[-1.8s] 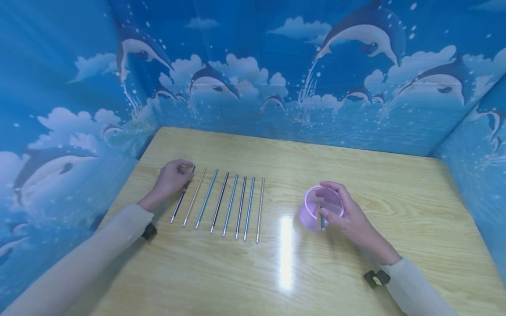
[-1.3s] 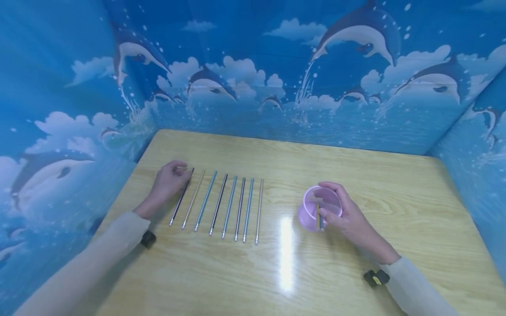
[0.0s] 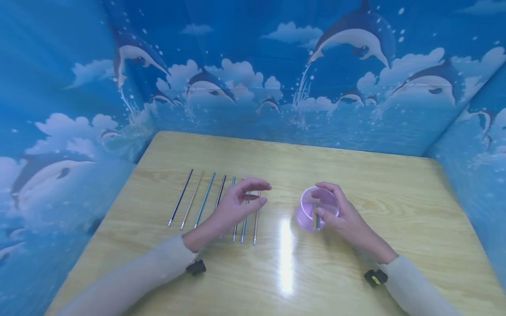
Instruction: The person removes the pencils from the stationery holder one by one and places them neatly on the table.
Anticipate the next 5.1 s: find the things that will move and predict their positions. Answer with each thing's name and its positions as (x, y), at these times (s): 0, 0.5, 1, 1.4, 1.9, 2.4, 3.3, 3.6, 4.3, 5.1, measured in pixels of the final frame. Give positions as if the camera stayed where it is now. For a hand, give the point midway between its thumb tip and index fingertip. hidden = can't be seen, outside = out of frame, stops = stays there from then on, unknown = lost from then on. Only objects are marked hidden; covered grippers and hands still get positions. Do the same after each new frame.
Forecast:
yellow pencil: (315, 217) (315, 217) (315, 217) (315, 219) (309, 212) (292, 184) (231, 187) (209, 193) (170, 203) (161, 195)
left hand: (267, 193) (300, 213) (315, 223) (314, 221) (304, 202) (285, 172) (228, 165) (203, 165) (171, 165) (169, 168)

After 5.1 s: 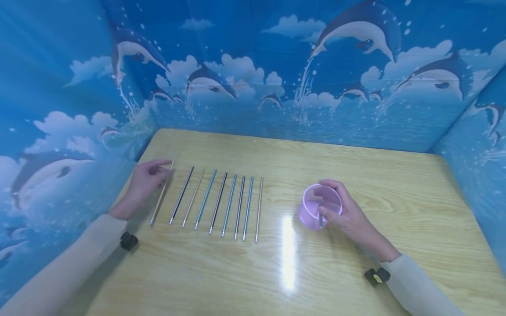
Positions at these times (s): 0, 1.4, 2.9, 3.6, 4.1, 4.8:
teal patterned pencil: (321, 220) (321, 220) (321, 220) (321, 220) (316, 217) (298, 185)
left hand: (169, 167) (179, 170) (273, 196) (320, 226) (319, 219) (296, 179)

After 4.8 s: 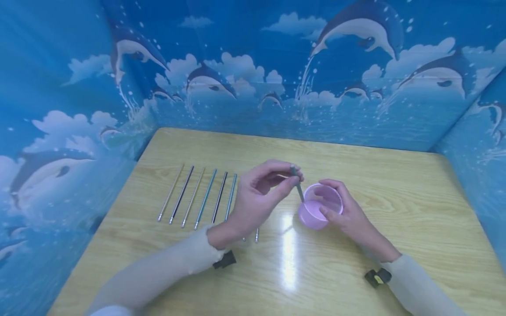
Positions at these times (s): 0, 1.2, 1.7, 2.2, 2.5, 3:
teal patterned pencil: (298, 184) (192, 190) (158, 193) (156, 191) (160, 191) (162, 189)
left hand: (296, 178) (189, 159) (161, 163) (165, 167) (167, 169) (171, 169)

